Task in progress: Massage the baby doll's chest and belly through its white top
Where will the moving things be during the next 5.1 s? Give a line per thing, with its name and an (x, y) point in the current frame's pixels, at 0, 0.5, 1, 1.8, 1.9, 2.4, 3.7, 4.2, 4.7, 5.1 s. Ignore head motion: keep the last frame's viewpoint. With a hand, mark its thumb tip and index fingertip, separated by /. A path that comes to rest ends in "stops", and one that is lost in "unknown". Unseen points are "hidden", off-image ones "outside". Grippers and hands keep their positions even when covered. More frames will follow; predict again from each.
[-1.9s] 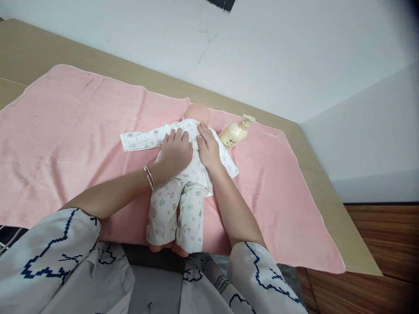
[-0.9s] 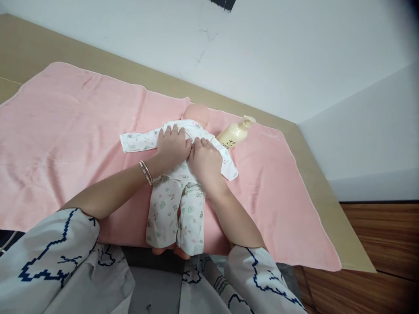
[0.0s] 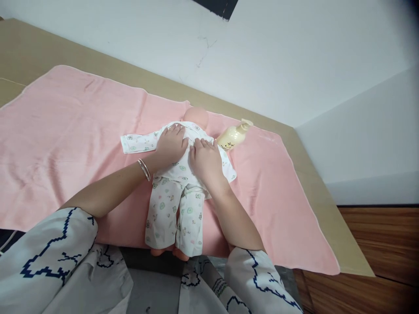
left hand: (185, 138)/(185, 129) (187, 140)/(185, 129) (190, 146)/(191, 136) (190, 145)/(190, 133) (192, 149)/(194, 137) (191, 146)/(193, 137) (186, 140)/(189, 131) (182, 139)/(185, 131) stops
right hand: (193, 146)/(194, 140) (189, 148)/(191, 137) (195, 142)/(197, 132) (197, 140)/(197, 130) (197, 140)/(198, 130) (197, 143)/(196, 133) (197, 142)/(199, 130) (195, 142)/(197, 126) (193, 143)/(195, 126) (193, 142)/(194, 130)

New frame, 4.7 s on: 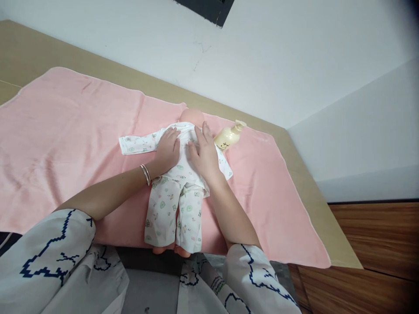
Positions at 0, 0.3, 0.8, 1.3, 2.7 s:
right hand: (190, 143)/(192, 127) (190, 143)/(191, 131) (198, 147)/(197, 133) (238, 130)/(247, 117) (229, 124)/(235, 119)

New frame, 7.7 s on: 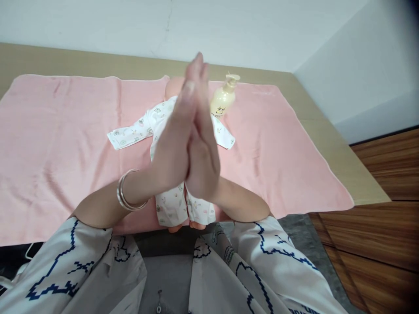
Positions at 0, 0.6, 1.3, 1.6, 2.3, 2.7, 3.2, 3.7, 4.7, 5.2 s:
left hand: (190, 93)/(232, 64) (157, 90)/(167, 95) (159, 93)/(168, 103) (160, 98)/(168, 104) (168, 111)/(172, 104) (174, 112)/(175, 106) (176, 123)/(176, 112) (179, 125)/(179, 114) (172, 117)/(175, 117) (174, 124)/(177, 127)
right hand: (189, 122)/(173, 74) (158, 115)/(155, 101) (172, 115)/(169, 106) (167, 121)/(165, 110) (177, 110)/(176, 102) (180, 111)/(179, 103) (182, 118)/(185, 105) (183, 114)/(179, 110) (186, 120)/(184, 129) (185, 118)/(181, 111)

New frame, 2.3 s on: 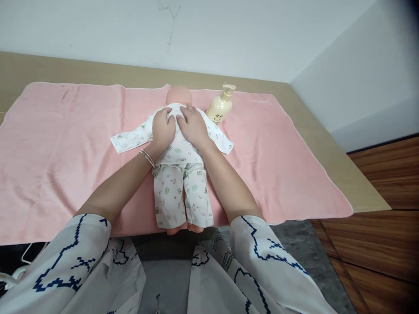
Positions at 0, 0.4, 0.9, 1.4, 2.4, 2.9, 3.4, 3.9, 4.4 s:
left hand: (169, 117)/(173, 111) (175, 118)/(175, 113) (176, 128)/(177, 118) (179, 130)/(180, 120) (172, 123)/(175, 123) (174, 129)/(177, 132) (173, 125)/(173, 128) (180, 137)/(176, 136) (174, 127)/(172, 129)
right hand: (177, 117)/(176, 109) (180, 117)/(179, 110) (182, 124)/(185, 112) (183, 121)/(180, 116) (185, 126)/(184, 134) (185, 124)/(181, 117) (183, 130)/(183, 134) (183, 125)/(183, 122) (186, 128)/(186, 131)

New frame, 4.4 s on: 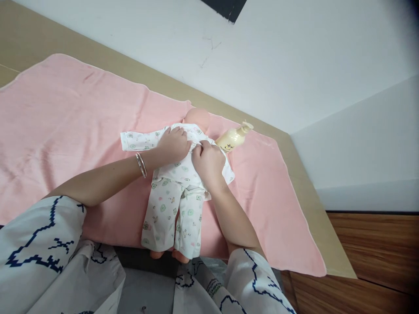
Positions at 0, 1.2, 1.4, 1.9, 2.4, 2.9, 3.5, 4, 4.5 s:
left hand: (189, 142)/(184, 142) (190, 160)/(193, 145) (190, 157)/(194, 145) (191, 151)/(190, 140) (192, 158)/(192, 145) (188, 143)/(184, 131) (188, 145)/(185, 131) (189, 145)/(186, 132) (202, 162)/(202, 145)
right hand: (200, 146)/(198, 148) (201, 144)/(196, 142) (201, 144)/(198, 138) (199, 145)/(197, 141) (199, 144)/(197, 136) (195, 148)/(196, 138) (194, 146)/(194, 133) (200, 145)/(201, 130) (228, 135)/(232, 116)

